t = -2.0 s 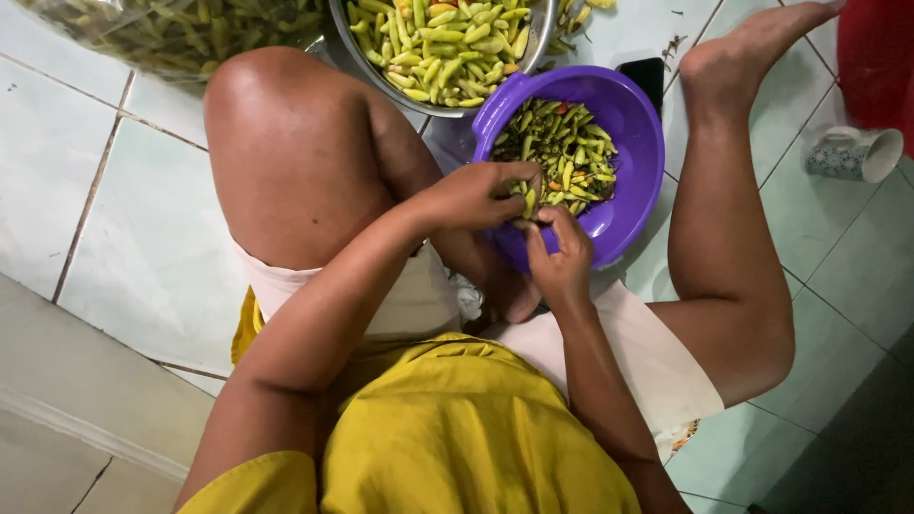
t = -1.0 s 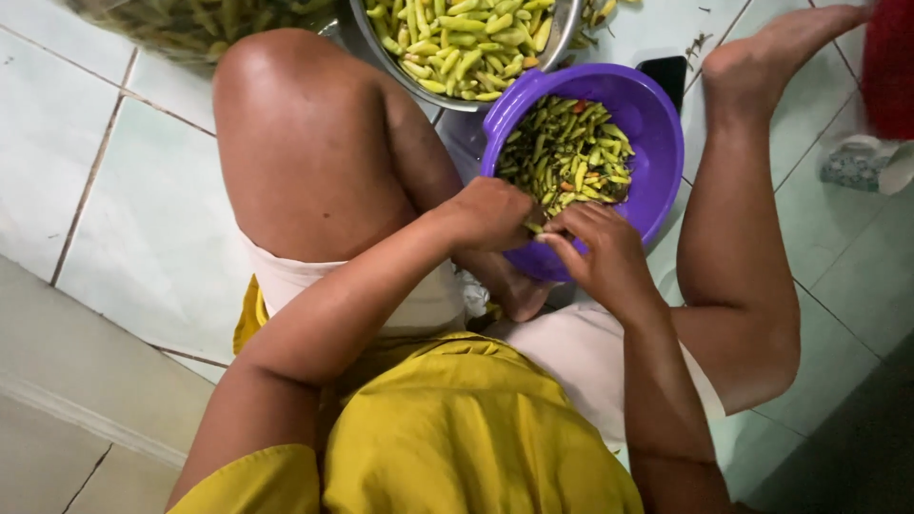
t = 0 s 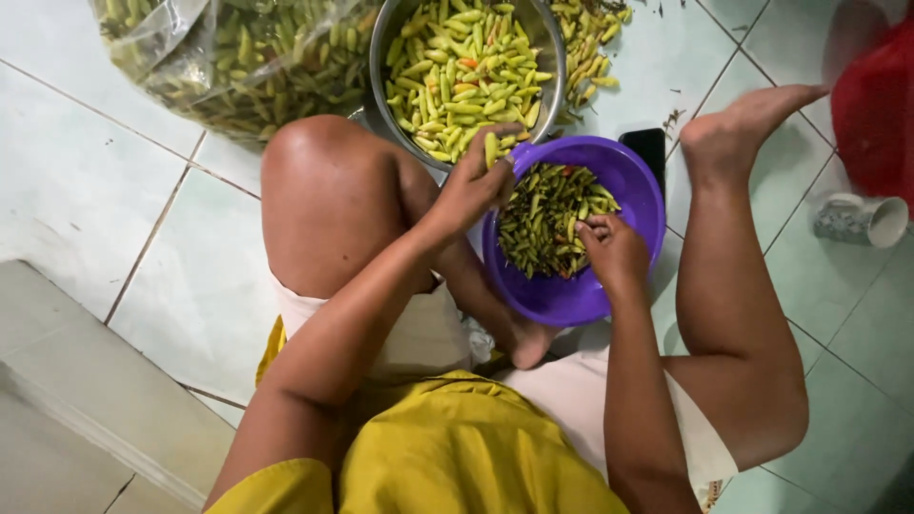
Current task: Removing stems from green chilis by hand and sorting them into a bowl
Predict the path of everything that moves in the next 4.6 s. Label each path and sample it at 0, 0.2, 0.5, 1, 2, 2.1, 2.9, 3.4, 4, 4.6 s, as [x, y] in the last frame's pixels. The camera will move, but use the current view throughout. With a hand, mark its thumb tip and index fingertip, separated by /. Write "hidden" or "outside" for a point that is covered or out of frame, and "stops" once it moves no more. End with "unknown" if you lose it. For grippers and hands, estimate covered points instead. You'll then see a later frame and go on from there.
green chili: [581, 218] [583, 209] [587, 212] [581, 213] [550, 234] [547, 234] [528, 227] stops
left hand: [505, 166]/[518, 126] [512, 156]/[481, 102] [525, 180]/[506, 121] [503, 170]/[496, 109] [534, 241]/[545, 226] [533, 242]/[537, 235] [516, 234]/[521, 219] [513, 228]/[521, 214] [512, 232]/[516, 223] [516, 233]/[515, 224]
right hand: [580, 232]/[591, 227] [583, 229]/[588, 224] [587, 216]/[598, 208] [586, 225]/[597, 211] [565, 237]/[564, 234] [563, 238]/[563, 235] [567, 236]/[573, 212] [574, 238]/[574, 229] [586, 240]/[587, 228] [541, 233]/[547, 227]

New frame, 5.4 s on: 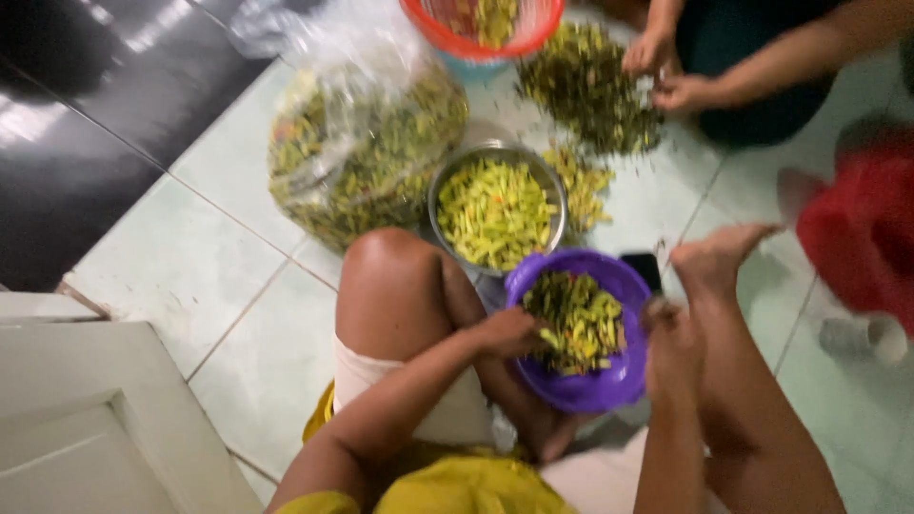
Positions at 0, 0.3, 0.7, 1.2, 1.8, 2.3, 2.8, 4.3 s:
green chili: [550, 338] [543, 317] [531, 304] [536, 309] [536, 312] hidden hidden hidden
green chili: hidden hidden hidden hidden hidden [582, 341] [572, 328] [540, 348]
left hand: [543, 345]/[536, 343] [540, 328]/[548, 331] [528, 314]/[537, 318] [534, 316]/[539, 324] [534, 321]/[539, 321] [506, 253]/[508, 230] [551, 330]/[565, 303] [543, 359]/[538, 354]
right hand: [653, 303]/[645, 309] [630, 299]/[633, 288] [604, 323]/[602, 307] [597, 317]/[600, 311] [599, 345]/[601, 333] [593, 346]/[598, 338] [590, 333]/[591, 330] [594, 317]/[595, 309]

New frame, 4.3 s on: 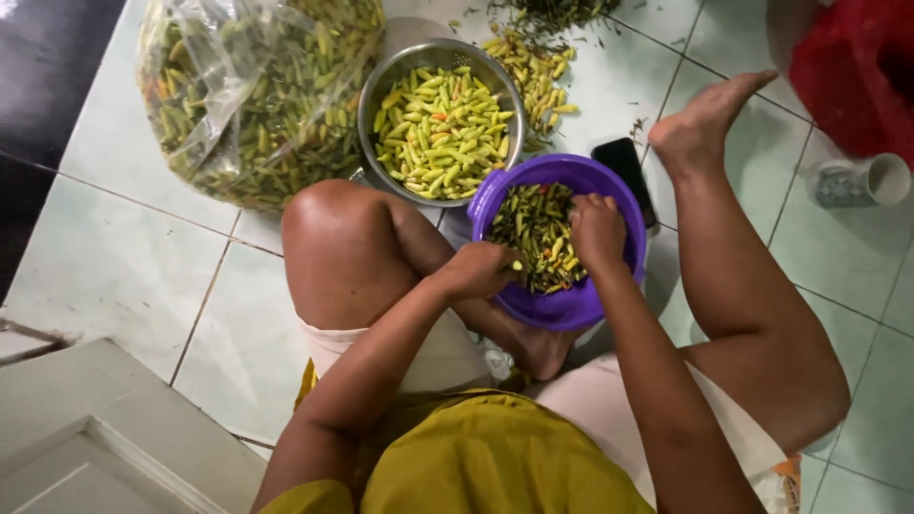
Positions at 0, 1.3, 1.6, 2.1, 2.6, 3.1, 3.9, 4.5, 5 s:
green chili: [517, 266] [520, 239] [524, 242] [514, 250] [513, 251] [508, 250] [512, 256] [516, 267] [513, 268]
left hand: [521, 277]/[516, 271] [519, 253]/[536, 230] [518, 257]/[512, 269] [522, 261]/[518, 274] [513, 252]/[526, 261] [509, 251]/[521, 260] [511, 260]/[520, 251] [511, 271]/[504, 274] [510, 274]/[510, 268]
right hand: [573, 213]/[573, 204] [535, 236]/[535, 229] [541, 247]/[542, 245] [572, 242]/[573, 227] [568, 248]/[578, 222] [577, 227]/[575, 212] [539, 264]/[533, 252] [533, 266]/[536, 264] [580, 227]/[577, 221]

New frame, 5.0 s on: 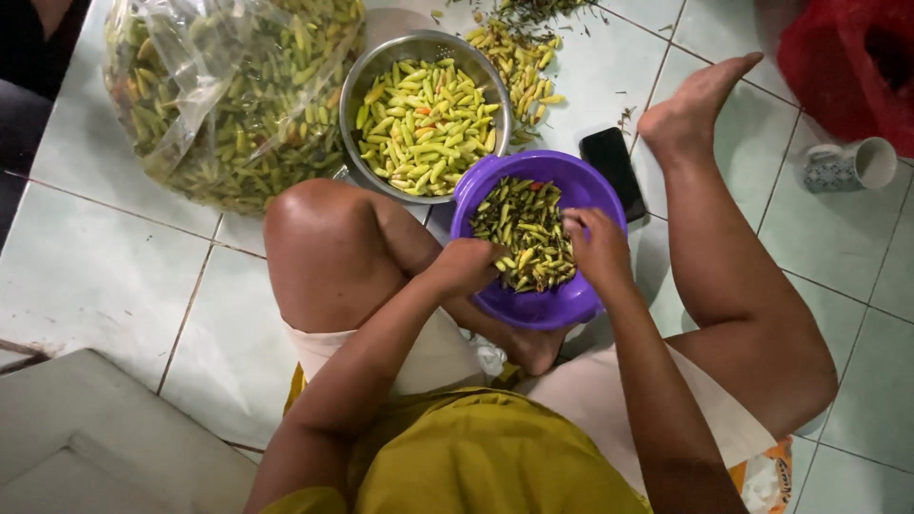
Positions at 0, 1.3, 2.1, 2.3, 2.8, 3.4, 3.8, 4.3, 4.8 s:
orange chili: [537, 187] [537, 187] [537, 187] [533, 205] [524, 249] [512, 247] [513, 251] stops
left hand: [497, 272]/[497, 266] [491, 272]/[491, 264] [498, 276]/[496, 267] [491, 270]/[501, 255] [498, 269]/[508, 252] [499, 266]/[506, 247] [499, 268]/[505, 250] [495, 276]/[495, 265] [502, 277]/[502, 267]
right hand: [567, 224]/[564, 218] [517, 260]/[517, 251] [552, 207]/[542, 192] [535, 195]/[532, 181] [539, 249]/[545, 236] [529, 249]/[532, 248] [531, 253]/[531, 253] [509, 261]/[512, 257] [522, 258]/[519, 258]

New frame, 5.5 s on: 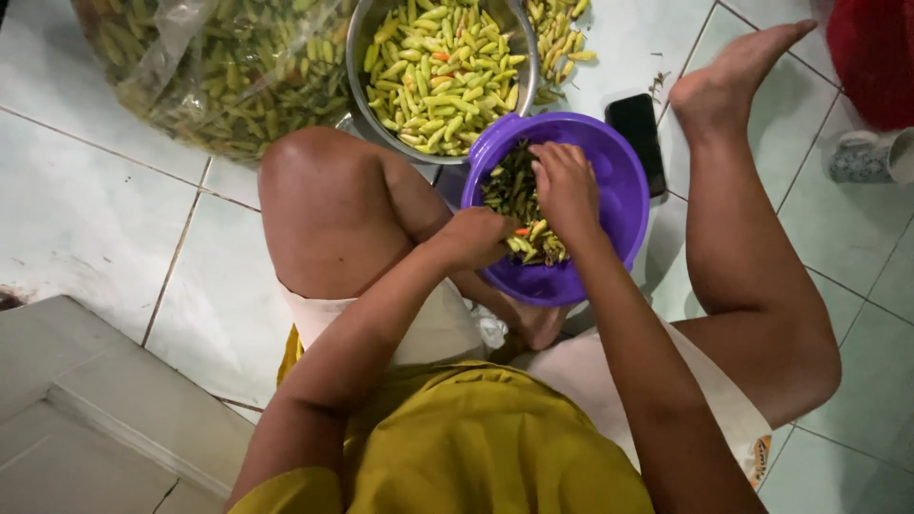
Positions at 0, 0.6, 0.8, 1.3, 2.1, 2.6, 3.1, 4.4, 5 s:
orange chili: [521, 231] [503, 191] [496, 175] [476, 130] stops
green chili: [514, 246] [448, 131] hidden hidden hidden hidden hidden hidden hidden
green chili: hidden hidden [564, 225] [542, 217] [491, 142] hidden hidden hidden hidden
green chili: hidden hidden hidden hidden hidden [542, 173] [536, 230] hidden hidden
left hand: [505, 246]/[509, 232] [473, 143]/[483, 120] [483, 126]/[471, 108] [537, 230]/[553, 227] [492, 150]/[505, 137] [452, 122]/[430, 76] [537, 217]/[543, 220] [462, 124]/[441, 75] [438, 128]/[410, 79]
right hand: [533, 163]/[532, 149] [558, 209]/[554, 197] [560, 225]/[567, 216] [556, 212]/[560, 211] [554, 161]/[548, 148] [552, 193]/[557, 189] [550, 234]/[550, 234] [584, 225]/[585, 211] [577, 121]/[576, 95]

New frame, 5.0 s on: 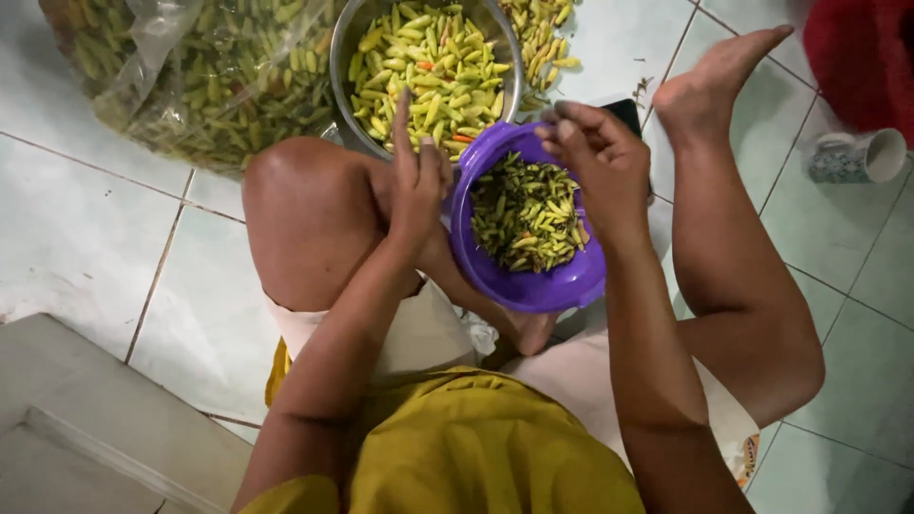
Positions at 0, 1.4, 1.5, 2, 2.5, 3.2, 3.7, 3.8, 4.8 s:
green chili: hidden [529, 238] [529, 242] [501, 204] hidden hidden hidden hidden hidden
green chili: hidden hidden hidden hidden [540, 207] [520, 243] [520, 250] [522, 249] hidden
left hand: [429, 141]/[401, 94] [517, 232]/[539, 213] [521, 239]/[541, 225] [492, 204]/[513, 198] [463, 147]/[427, 87] [508, 246]/[516, 250] [511, 256]/[516, 262] [510, 254]/[517, 261] [521, 195]/[505, 138]
right hand: [564, 132]/[562, 108] [536, 247]/[542, 243] [539, 253]/[542, 250] [548, 178]/[540, 171] [555, 210]/[556, 201] [531, 237]/[530, 241] [535, 186]/[548, 172] [528, 179]/[538, 172] [554, 241]/[559, 225]

